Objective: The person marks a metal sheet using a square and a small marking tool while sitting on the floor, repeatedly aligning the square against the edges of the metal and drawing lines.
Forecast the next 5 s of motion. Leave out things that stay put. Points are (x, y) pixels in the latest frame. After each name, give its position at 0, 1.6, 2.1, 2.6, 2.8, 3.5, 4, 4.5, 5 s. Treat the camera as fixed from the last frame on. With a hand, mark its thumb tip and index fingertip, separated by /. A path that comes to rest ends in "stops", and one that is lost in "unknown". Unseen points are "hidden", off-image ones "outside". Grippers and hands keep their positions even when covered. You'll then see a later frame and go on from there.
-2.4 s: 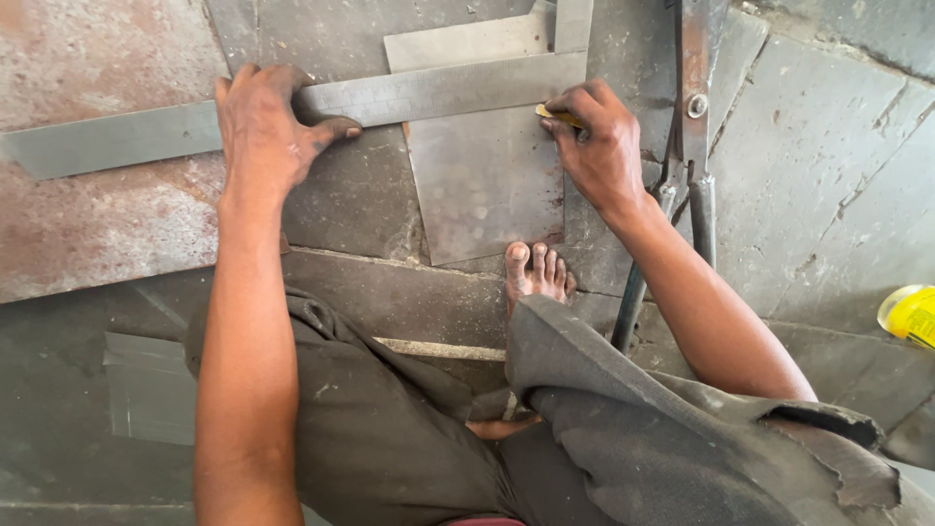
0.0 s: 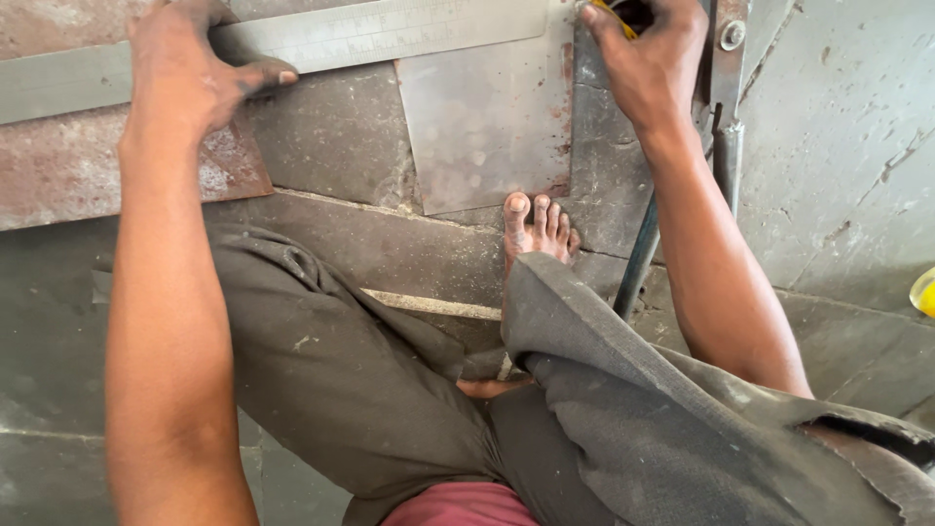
steel L-shaped square: (343, 35) (53, 63) (87, 49) (117, 38) (333, 6) (352, 13) (349, 23) (350, 27) (382, 123)
small yellow marking tool: (614, 18) (584, 45) (630, 71) (600, 94) (566, 94) (461, 48) (445, 39) (544, 167) (599, 175)
left hand: (284, 80)/(231, 26) (287, 33)/(260, 27) unknown
right hand: (591, 11)/(610, 0) (568, 47)/(584, 26) (617, 73)/(631, 63) (585, 94)/(589, 74) (552, 98)/(552, 75) (456, 54)/(458, 36) (456, 33)/(454, 36) (536, 174)/(535, 166) (588, 175)/(594, 160)

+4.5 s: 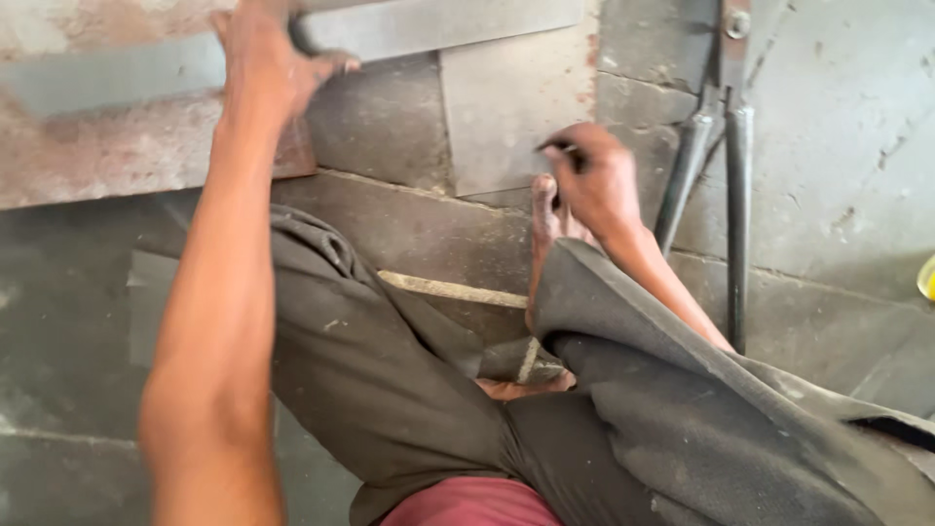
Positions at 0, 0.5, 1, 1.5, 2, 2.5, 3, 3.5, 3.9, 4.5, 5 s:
steel L-shaped square: (383, 29) (410, 116) (418, 106) (419, 108) (415, 109) (416, 102) (417, 109) (374, 134) stops
small yellow marking tool: (560, 148) (610, 153) (590, 126) (573, 116) (567, 130) (564, 116) (577, 127) (590, 138) (591, 133) (570, 125) (594, 137)
left hand: (357, 80)/(310, 16) (386, 148)/(339, 117) (378, 142)/(334, 106) (380, 141)/(337, 112) (380, 137)/(339, 102) (379, 138)/(340, 103) (382, 136)/(338, 100) (345, 166)/(299, 125) (345, 163)/(298, 123) (346, 162)/(303, 124) (345, 161)/(302, 117)
right hand: (553, 155)/(551, 147) (601, 154)/(605, 139) (581, 128)/(587, 115) (580, 120)/(577, 116) (565, 132)/(564, 118) (567, 120)/(567, 116) (572, 151)/(561, 146) (580, 140)/(587, 120) (581, 133)/(584, 121) (575, 138)/(569, 137) (582, 140)/(585, 123)

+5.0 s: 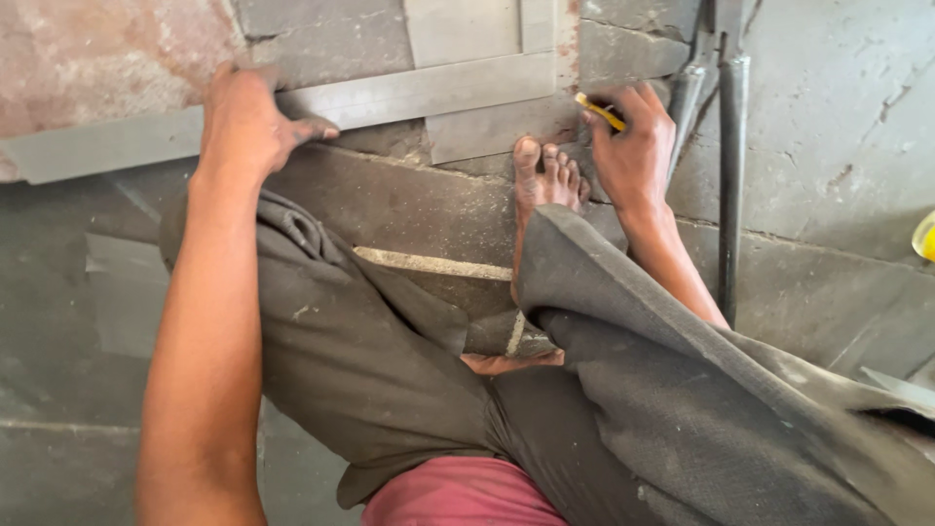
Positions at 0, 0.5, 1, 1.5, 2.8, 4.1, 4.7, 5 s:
steel L-shaped square: (365, 102) (375, 95) (372, 87) (380, 151) (382, 147) (388, 145) stops
small yellow marking tool: (599, 111) (466, 125) (529, 125) (592, 126) outside (634, 27) outside outside
left hand: (333, 135)/(285, 86) (339, 125)/(304, 74) (333, 114)/(296, 63) (342, 134)/(290, 143) (346, 135)/(285, 157) stops
right hand: (585, 114)/(590, 95) (462, 131)/(460, 113) (474, 178)/(472, 172) (590, 135)/(584, 118) outside (628, 24)/(629, 19) outside outside

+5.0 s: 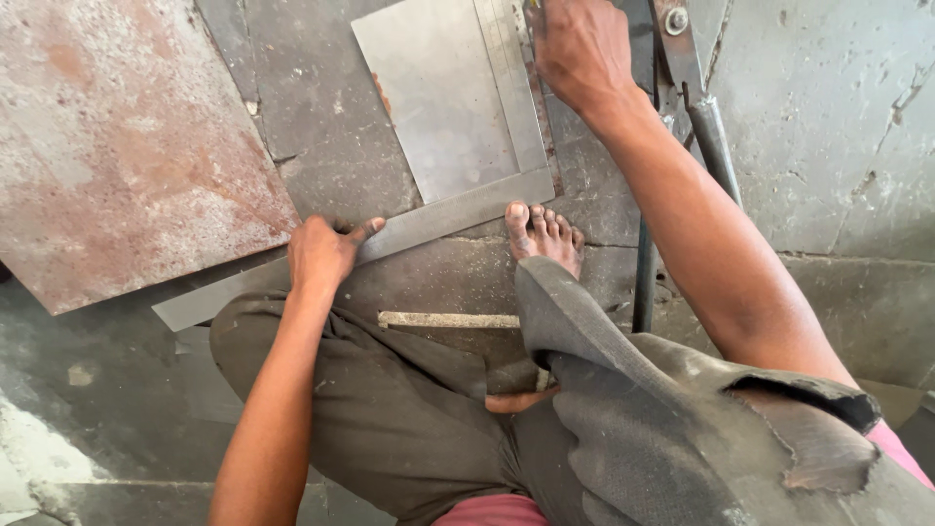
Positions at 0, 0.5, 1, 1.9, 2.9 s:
small yellow marking tool: (532, 7) (564, 76) (596, 146) (563, 30) (531, 2)
right hand: (541, 16)/(548, 10) (569, 202)/(560, 170) (603, 168)/(607, 152) (576, 59)/(580, 36) (549, 30)/outside

